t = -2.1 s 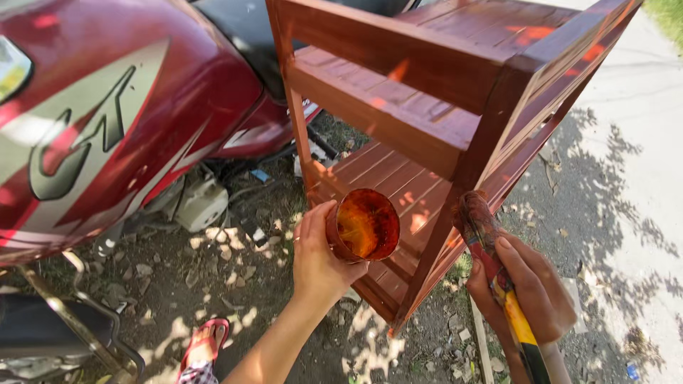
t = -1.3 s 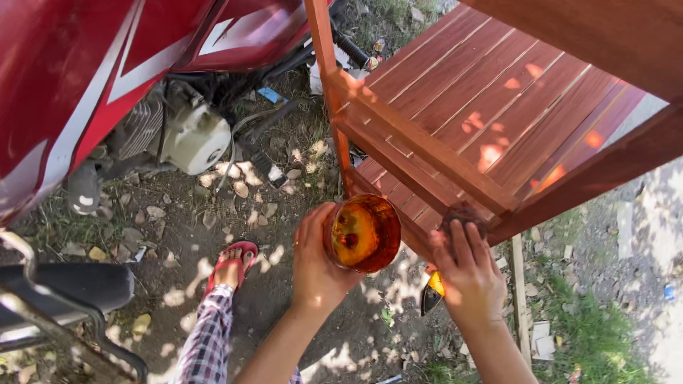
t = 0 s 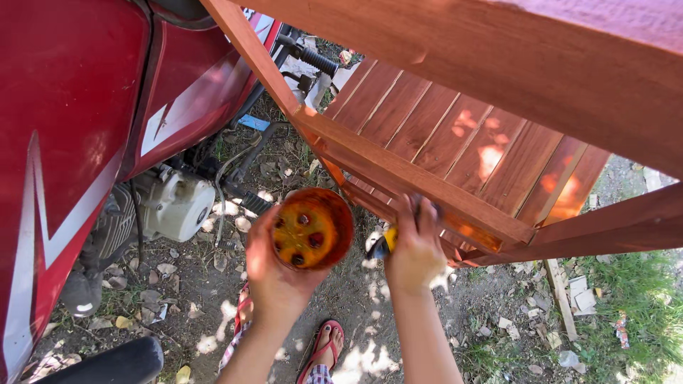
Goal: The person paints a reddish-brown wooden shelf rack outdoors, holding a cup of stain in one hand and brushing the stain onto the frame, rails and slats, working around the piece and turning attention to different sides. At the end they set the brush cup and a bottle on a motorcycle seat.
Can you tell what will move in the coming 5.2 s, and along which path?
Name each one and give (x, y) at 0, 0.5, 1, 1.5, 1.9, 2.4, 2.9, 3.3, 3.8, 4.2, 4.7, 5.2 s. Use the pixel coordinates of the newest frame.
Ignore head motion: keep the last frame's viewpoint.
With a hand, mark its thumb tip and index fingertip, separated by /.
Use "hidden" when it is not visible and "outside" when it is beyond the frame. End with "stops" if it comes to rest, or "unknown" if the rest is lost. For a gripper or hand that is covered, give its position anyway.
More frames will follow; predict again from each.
cut plastic bottle cup of stain: (312, 229) (289, 217) (270, 214) (251, 205) (254, 205) (261, 205) (239, 203) (273, 208) (274, 223) (284, 247) (307, 252) (345, 260)
paintbrush with yellow and black handle: (400, 229) (362, 206) (378, 221) (363, 210) (331, 190) (328, 194) (307, 178) (455, 278) (380, 229) (465, 283) (395, 236) (431, 266)
left hand: (332, 252)/(286, 208) (310, 241)/(265, 204) (290, 238)/(239, 200) (275, 224)/(222, 196) (277, 226)/(225, 192) (283, 228)/(233, 190) (266, 220)/(212, 190) (293, 231)/(244, 192) (296, 242)/(245, 217) (306, 261)/(250, 244) (332, 268)/(270, 245) (362, 279)/(311, 247)
right hand: (405, 224)/(405, 200) (360, 208)/(360, 182) (378, 212)/(374, 194) (358, 214)/(342, 190) (334, 190)/(316, 179) (328, 195)/(313, 175) (311, 189)/(293, 166) (447, 269)/(443, 245) (378, 229)/(366, 219) (457, 281)/(437, 261) (403, 240)/(384, 228) (432, 273)/(421, 256)

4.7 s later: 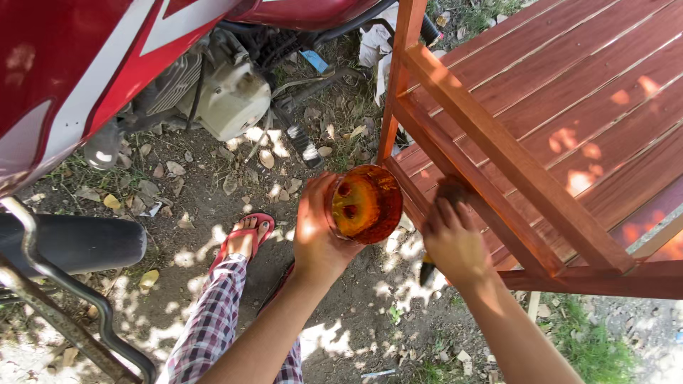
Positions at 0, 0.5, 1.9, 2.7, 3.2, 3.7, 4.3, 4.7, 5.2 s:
cut plastic bottle cup of stain: (365, 205) (399, 231) (301, 143) (368, 170) (370, 170) (383, 192) (424, 202) (418, 207) (400, 196)
paintbrush with yellow and black handle: (440, 231) (473, 275) (385, 118) (513, 277) (508, 278) (512, 280) (510, 280) (497, 272) (501, 259)
left hand: (380, 233)/(333, 180) (404, 258)/(373, 202) (321, 167)/(278, 126) (376, 199)/(343, 137) (383, 202)/(348, 133) (390, 225)/(362, 159) (414, 227)/(403, 158) (415, 231)/(400, 164) (401, 227)/(384, 163)
right hand: (446, 239)/(432, 219) (472, 283)/(466, 262) (376, 131)/(376, 111) (505, 261)/(513, 259) (482, 254)/(500, 253) (498, 267)/(488, 262) (488, 261)/(483, 256) (482, 256)/(477, 256) (474, 239)/(471, 240)

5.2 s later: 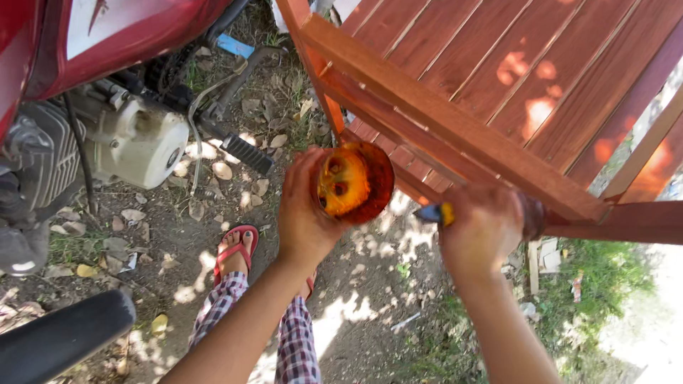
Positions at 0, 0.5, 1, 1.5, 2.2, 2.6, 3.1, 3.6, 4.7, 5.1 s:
cut plastic bottle cup of stain: (353, 182) (361, 185) (350, 185) (365, 140) (356, 151) (364, 151) (309, 145) (308, 135) (354, 139) (337, 118)
paintbrush with yellow and black handle: (478, 213) (490, 204) (480, 209) (477, 214) (488, 277) (535, 275) (530, 219) (560, 256) (483, 210) (480, 193)
left hand: (366, 213)/(322, 153) (367, 213)/(329, 149) (361, 210)/(314, 147) (385, 189)/(322, 118) (369, 199)/(311, 126) (374, 201)/(316, 124) (331, 193)/(265, 131) (330, 180)/(262, 111) (331, 152)/(314, 81) (312, 152)/(287, 13)
right hand: (446, 199)/(443, 202) (465, 184)/(463, 182) (450, 187)/(446, 191) (458, 201)/(456, 199) (461, 264)/(461, 239) (534, 249)/(551, 227) (519, 172)/(535, 175) (560, 221)/(567, 208) (432, 193)/(453, 138) (441, 199)/(466, 119)

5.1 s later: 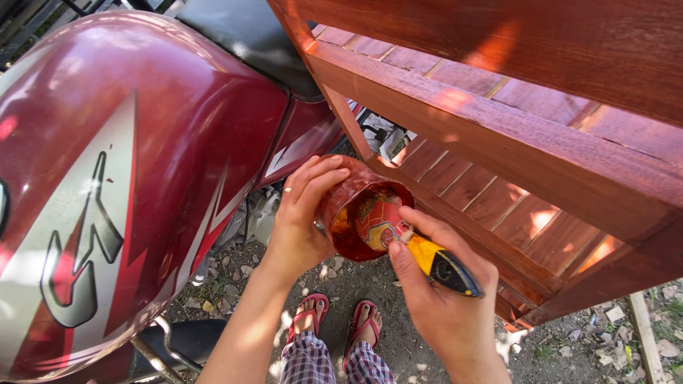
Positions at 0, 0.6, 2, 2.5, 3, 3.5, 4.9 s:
cut plastic bottle cup of stain: (363, 210) (352, 209) (376, 210) (384, 222) (362, 238) (353, 225) (387, 222)
paintbrush with yellow and black handle: (414, 245) (401, 231) (376, 269) (485, 295) (436, 237) (453, 241) (543, 320)
left hand: (354, 226)/(341, 174) (324, 242)/(346, 166) (349, 223)/(373, 183) (372, 254)/(363, 193) (368, 266)/(334, 218) (362, 252)/(327, 211) (392, 254)/(361, 201)
right hand: (395, 245)/(407, 213) (388, 240)/(388, 209) (376, 275)/(366, 246) (474, 292)/(484, 275) (425, 234)/(439, 226) (444, 227)/(454, 220) (524, 288)/(531, 290)

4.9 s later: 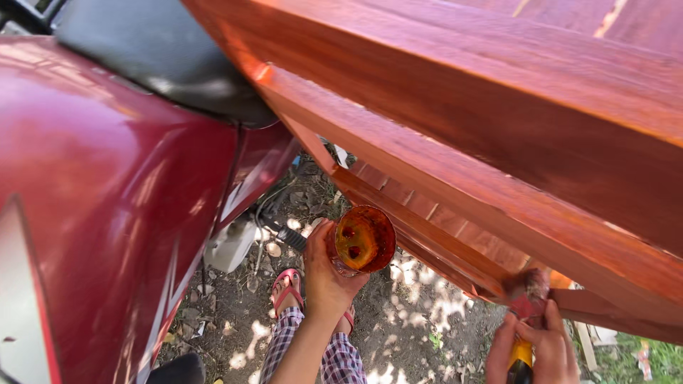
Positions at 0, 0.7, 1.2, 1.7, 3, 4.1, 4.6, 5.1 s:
paintbrush with yellow and black handle: (524, 331) (484, 318) (487, 324) (528, 307) (504, 288) (487, 308) (481, 298) (457, 282)
left hand: (370, 271)/(332, 223) (371, 277)/(334, 235) (371, 276)/(331, 226) (364, 269)/(318, 220) (380, 272)/(336, 216) (370, 267)/(325, 212) (375, 272)/(335, 217) (367, 270)/(323, 219)
right hand: (503, 301)/(511, 303) (473, 313)/(477, 318) (489, 329)/(480, 314) (482, 306)/(475, 297) (453, 280)/(453, 275) (475, 293)/(464, 294) (466, 286)/(455, 281) (441, 263)/(431, 264)

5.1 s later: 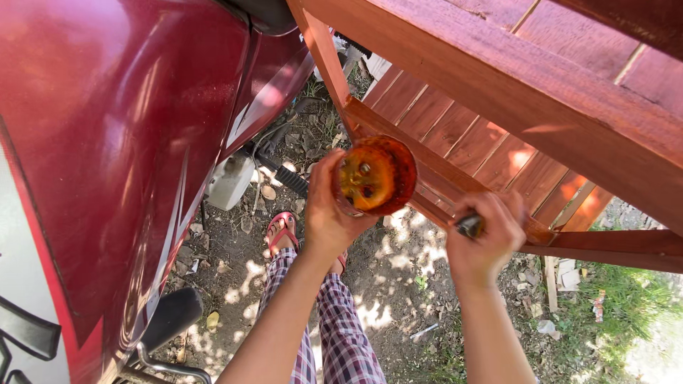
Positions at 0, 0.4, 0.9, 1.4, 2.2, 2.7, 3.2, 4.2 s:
cut plastic bottle cup of stain: (375, 177) (345, 167) (392, 200) (391, 213) (333, 197) (345, 211) (361, 224) (367, 231)
paintbrush with yellow and black handle: (480, 224) (470, 256) (516, 283) (498, 270) (444, 228) (418, 178) (410, 231) (387, 247)
left hand: (385, 209)/(343, 151) (358, 200)/(311, 151) (399, 234)/(361, 181) (397, 245)/(360, 199) (354, 219)/(300, 194) (355, 238)/(310, 199) (364, 246)/(332, 203) (356, 255)/(349, 204)
right hand: (463, 205)/(455, 205) (456, 249)/(456, 229) (523, 291)/(504, 263) (512, 275)/(481, 254) (450, 231)/(424, 210) (411, 189)/(406, 160) (388, 229)/(388, 214) (379, 255)/(365, 238)

